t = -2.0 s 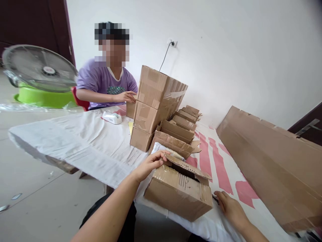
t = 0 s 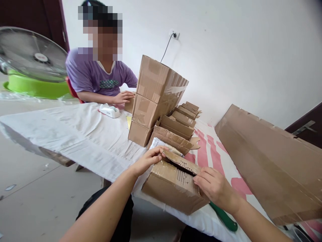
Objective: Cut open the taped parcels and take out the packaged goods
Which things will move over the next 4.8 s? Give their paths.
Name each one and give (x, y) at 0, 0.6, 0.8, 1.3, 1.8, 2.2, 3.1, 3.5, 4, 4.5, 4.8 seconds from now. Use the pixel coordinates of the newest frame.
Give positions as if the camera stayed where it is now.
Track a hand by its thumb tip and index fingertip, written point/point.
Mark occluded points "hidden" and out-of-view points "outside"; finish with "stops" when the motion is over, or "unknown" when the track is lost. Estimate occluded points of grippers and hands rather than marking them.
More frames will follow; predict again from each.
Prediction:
scrap of clear tape: hidden hidden hidden hidden hidden hidden hidden hidden (199, 169) (215, 187) (250, 220)
left hand: (163, 157)/(165, 158) (163, 157)/(165, 158) (163, 157)/(165, 158) (163, 158)/(164, 159) (162, 158)/(164, 159) (163, 158)/(164, 159) (163, 156)/(165, 158) (162, 156)/(169, 152) (163, 156)/(169, 153) (163, 156)/(168, 154) (165, 155)/(166, 157)
right hand: (198, 179)/(196, 184) (195, 179)/(195, 186) (198, 179)/(195, 184) (197, 181)/(195, 187) (202, 170)/(202, 174) (202, 169)/(199, 170) (203, 169)/(201, 174) (196, 176)/(194, 170) (196, 169)/(195, 170) (220, 186)/(218, 191) (250, 218)/(250, 217)

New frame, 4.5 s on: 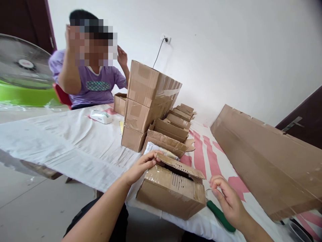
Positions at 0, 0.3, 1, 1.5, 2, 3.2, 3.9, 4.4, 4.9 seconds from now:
small cardboard box with perforated flaps: (173, 187) (174, 183) (176, 182) (176, 182) (178, 183) stops
scrap of clear tape: (210, 189) (248, 219) (245, 236) outside outside outside outside outside outside
left hand: (156, 161)/(162, 159) (158, 160)/(160, 162) (159, 158)/(163, 154) (160, 158)/(163, 153) (162, 159)/(164, 154) (162, 160)/(163, 156) (155, 154)/(153, 153) (155, 170)/(147, 167) (153, 166)/(147, 165)
right hand: (215, 187)/(213, 192) (247, 217)/(247, 216) (249, 240)/(242, 234) (250, 238)/(248, 238) outside outside outside outside outside

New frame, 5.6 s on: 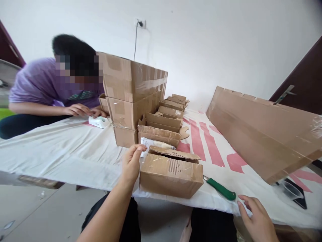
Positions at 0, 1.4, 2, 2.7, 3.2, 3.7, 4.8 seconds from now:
small cardboard box with perforated flaps: (172, 172) (170, 171) (171, 169) (167, 170) (172, 172) (172, 174) (161, 165)
pink and teal wet wipes pack: hidden (165, 170) (165, 170) (165, 170) (169, 170) hidden (201, 179)
right hand: (237, 202)/(236, 198) (190, 181)/(189, 171) (175, 175)/(178, 170) (145, 182)/(144, 166) (179, 169)/(172, 167) unknown

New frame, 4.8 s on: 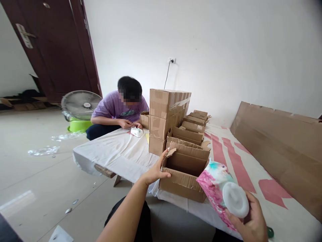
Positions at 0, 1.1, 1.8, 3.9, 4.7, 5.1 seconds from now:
small cardboard box with perforated flaps: (185, 172) (187, 171) (187, 171) (186, 167) (180, 161) (181, 158)
pink and teal wet wipes pack: (224, 194) (202, 212) (190, 210) (199, 206) (186, 199) (187, 196)
left hand: (170, 175)/(168, 149) (194, 225)/(185, 194) (186, 227)/(175, 189) (170, 185)/(166, 171) (164, 174)/(160, 161) (167, 173)/(162, 164)
right hand: (228, 205)/(238, 188) (205, 225)/(219, 207) (196, 234)/(210, 205) (205, 208)/(211, 191) (194, 198)/(193, 185) (192, 197)/(196, 186)

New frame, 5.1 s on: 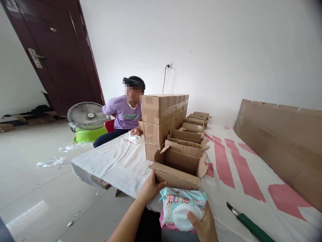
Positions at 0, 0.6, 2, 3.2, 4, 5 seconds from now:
pink and teal wet wipes pack: (183, 210) (182, 204) (182, 206) (180, 191) (175, 185) (173, 183)
left hand: (164, 182)/(159, 173) (166, 180)/(162, 174) (164, 179)/(161, 174) (174, 197)/(167, 170) (170, 189)/(163, 169) (167, 185)/(162, 170)
right hand: (189, 211)/(194, 197) (192, 200)/(198, 186) (192, 205)/(201, 187) (187, 196)/(198, 179) (181, 195)/(192, 184) (183, 198)/(187, 184)

